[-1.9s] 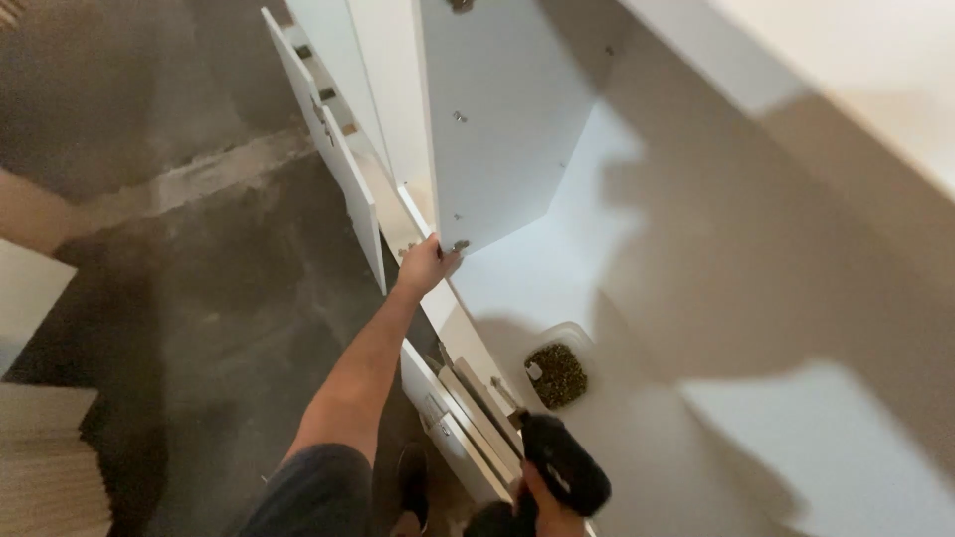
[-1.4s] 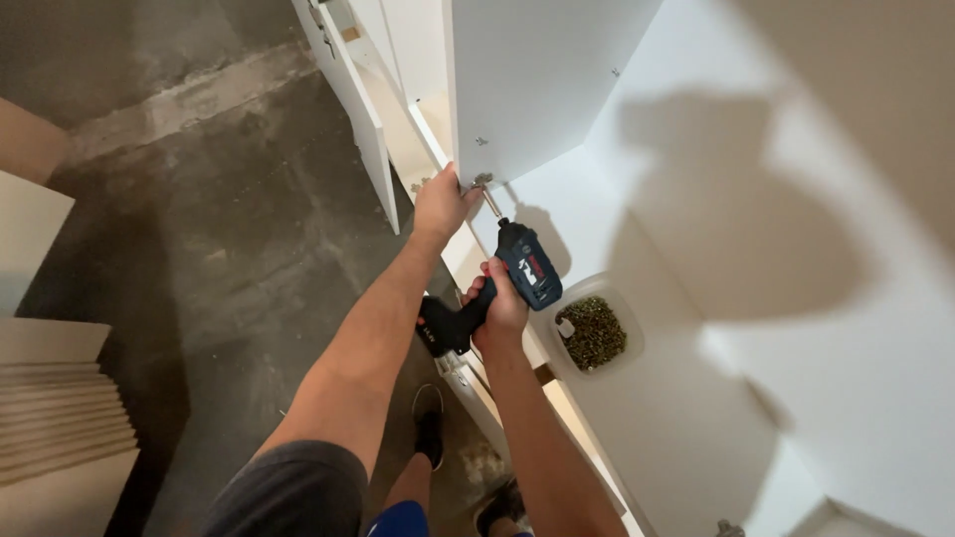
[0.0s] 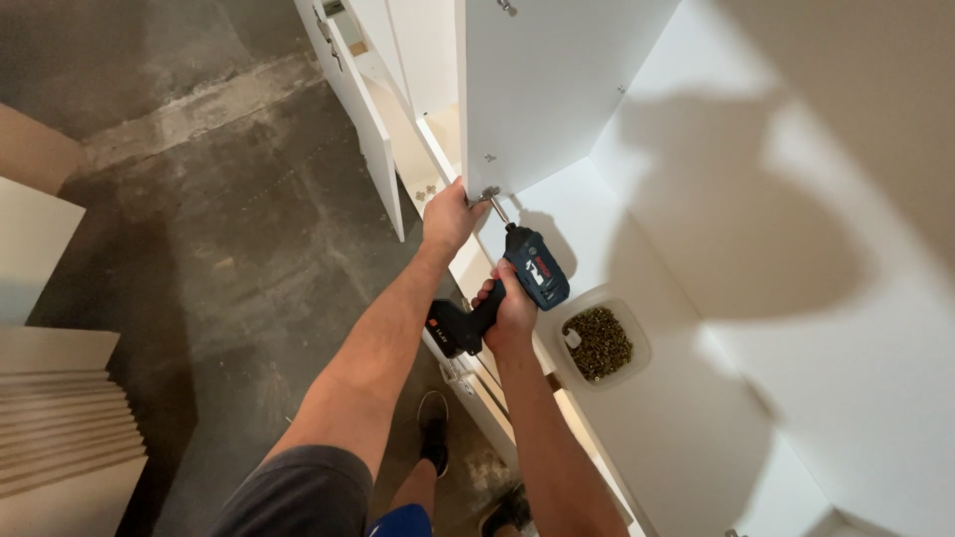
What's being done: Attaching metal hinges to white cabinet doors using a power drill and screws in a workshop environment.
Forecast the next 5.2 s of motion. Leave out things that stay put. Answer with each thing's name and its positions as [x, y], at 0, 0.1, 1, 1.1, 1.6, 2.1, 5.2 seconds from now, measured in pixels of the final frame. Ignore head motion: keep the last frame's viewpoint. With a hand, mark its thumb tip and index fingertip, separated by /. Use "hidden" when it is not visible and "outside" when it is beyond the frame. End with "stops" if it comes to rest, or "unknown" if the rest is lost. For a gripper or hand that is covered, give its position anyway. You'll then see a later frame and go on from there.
blue cordless drill: [527, 274] [527, 274] [524, 276] [525, 276] [525, 276] [533, 343] hidden
right hand: [504, 259]/[493, 274] [504, 257]/[492, 272] [498, 261]/[496, 276] [500, 260]/[492, 273] [500, 262]/[492, 276] [502, 335]/[495, 335] [351, 442]/[361, 431]

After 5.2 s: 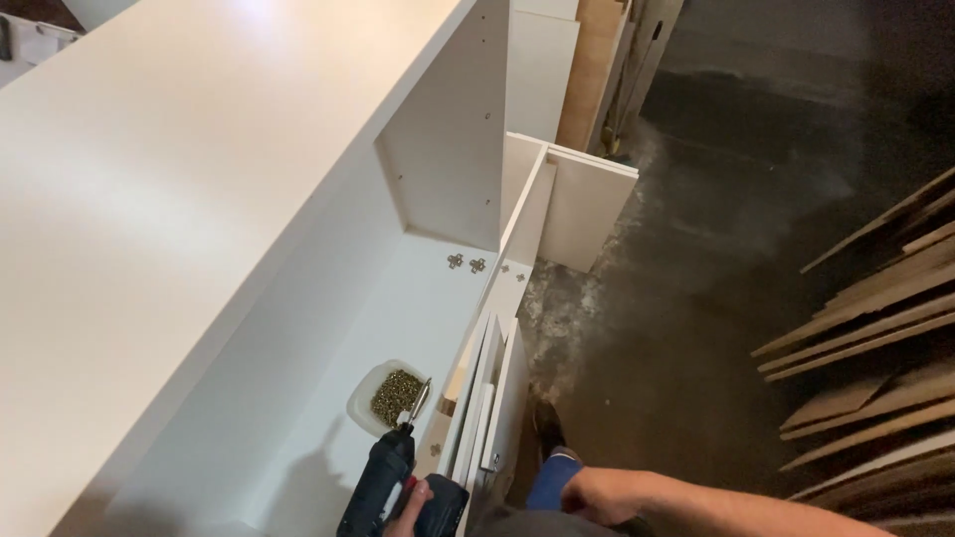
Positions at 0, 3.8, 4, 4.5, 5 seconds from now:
blue cordless drill: hidden [384, 363] [389, 295] [427, 158] [433, 137]
cross-shaped metal hinge plate: [455, 261] [485, 39] stops
right hand: [576, 520]/[567, 518] [488, 52]/[490, 42] stops

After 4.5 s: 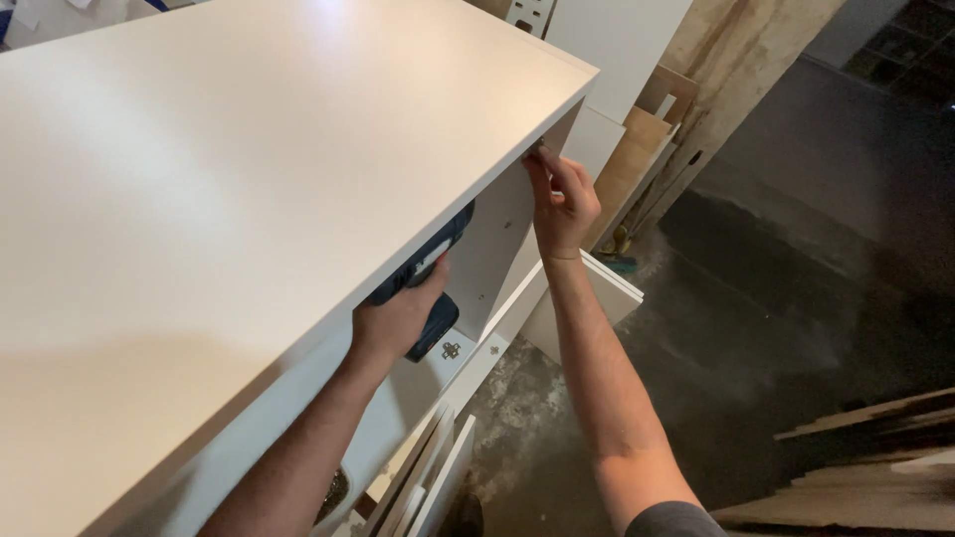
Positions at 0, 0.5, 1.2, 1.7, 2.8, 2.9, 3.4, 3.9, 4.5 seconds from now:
blue cordless drill: [428, 263] [443, 237] [450, 229] [453, 227] [451, 221] stops
left hand: [444, 255]/[431, 253] [468, 225]/[437, 223] [485, 213]/[443, 216] [482, 218]/[434, 218] [478, 226]/[443, 211] [475, 230]/[442, 216] [481, 212]/[451, 221] [480, 211]/[454, 228] [482, 206]/[459, 232]

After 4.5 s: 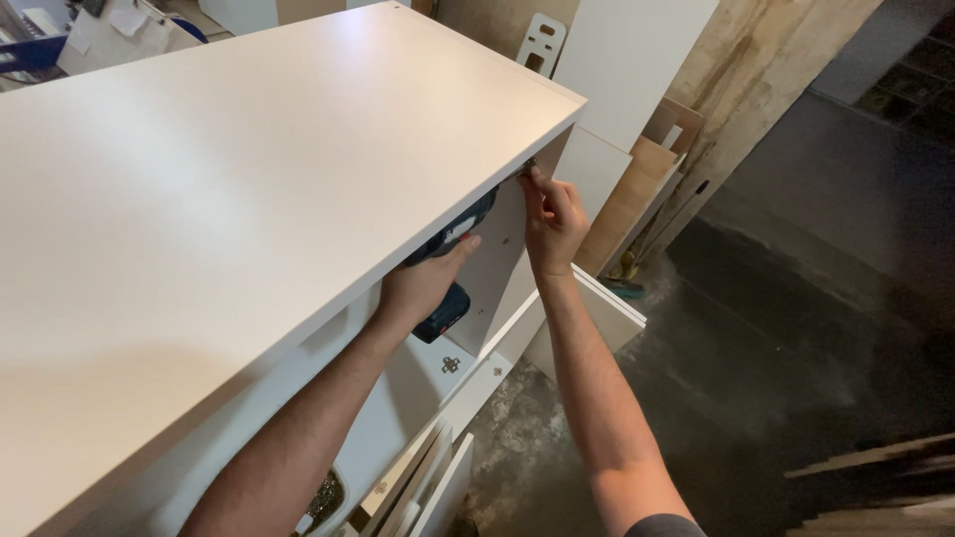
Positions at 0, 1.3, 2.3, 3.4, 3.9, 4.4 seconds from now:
blue cordless drill: [455, 233] [441, 256] hidden outside outside [326, 399]
small brass screw: hidden hidden hidden [345, 432] [394, 418] [439, 296]
left hand: [480, 225]/[459, 249] [480, 252]/[464, 286] unknown
right hand: [526, 180]/[533, 174] [526, 181]/[531, 172] [327, 489]/[320, 478] [352, 430]/[347, 419] [397, 423]/[397, 412] [509, 209]/[541, 191]

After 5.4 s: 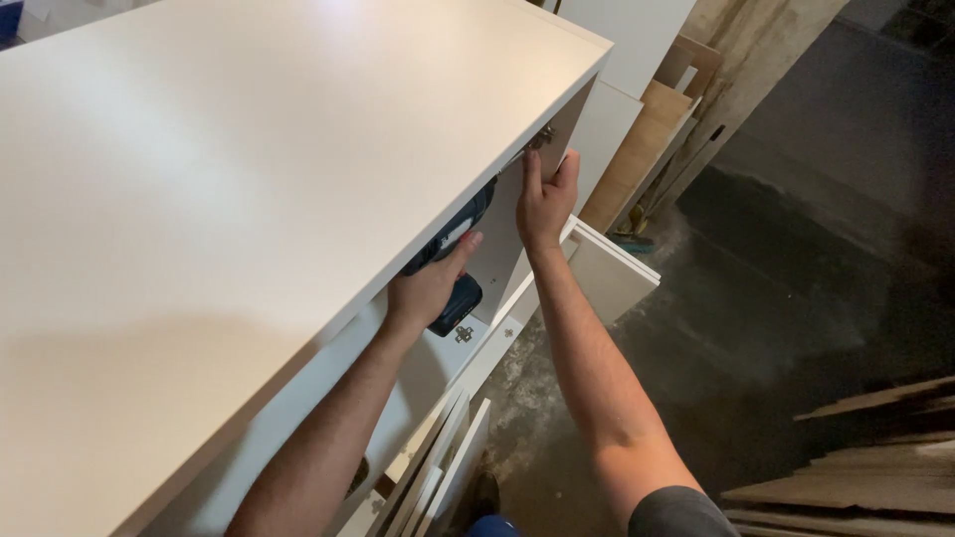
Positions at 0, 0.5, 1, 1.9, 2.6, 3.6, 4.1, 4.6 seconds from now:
blue cordless drill: [451, 237] [456, 233] [461, 228] [459, 226] [458, 226] [278, 499] hidden hidden
left hand: [486, 228]/[469, 258] [488, 226]/[471, 250] [486, 225]/[469, 243] [486, 226]/[470, 234] [490, 221]/[473, 231] [329, 489]/[326, 505] unknown
right hand: [533, 151]/[540, 164] [533, 150]/[541, 164] [534, 154]/[542, 167] [533, 153]/[540, 168] [531, 153]/[538, 168] [429, 397]/[426, 397] [326, 495]/[333, 469] [326, 494]/[328, 477]

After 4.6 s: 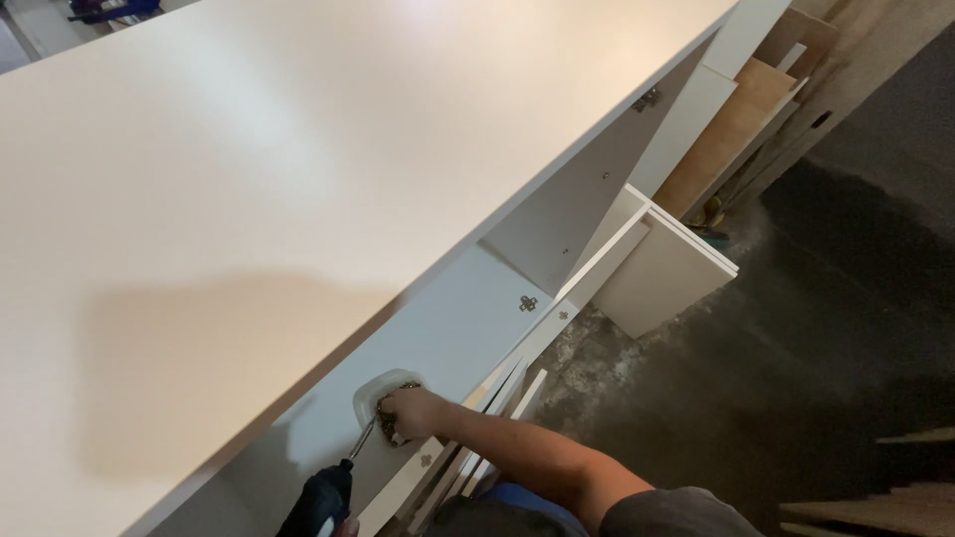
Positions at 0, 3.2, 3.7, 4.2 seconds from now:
blue cordless drill: hidden hidden [471, 383] [499, 359]
cross-shaped metal hinge plate: [527, 304] [553, 287] [546, 282] [555, 291]
right hand: [393, 431]/[395, 418] [555, 295]/[563, 289] [551, 291]/[558, 283] [557, 298]/[562, 297]

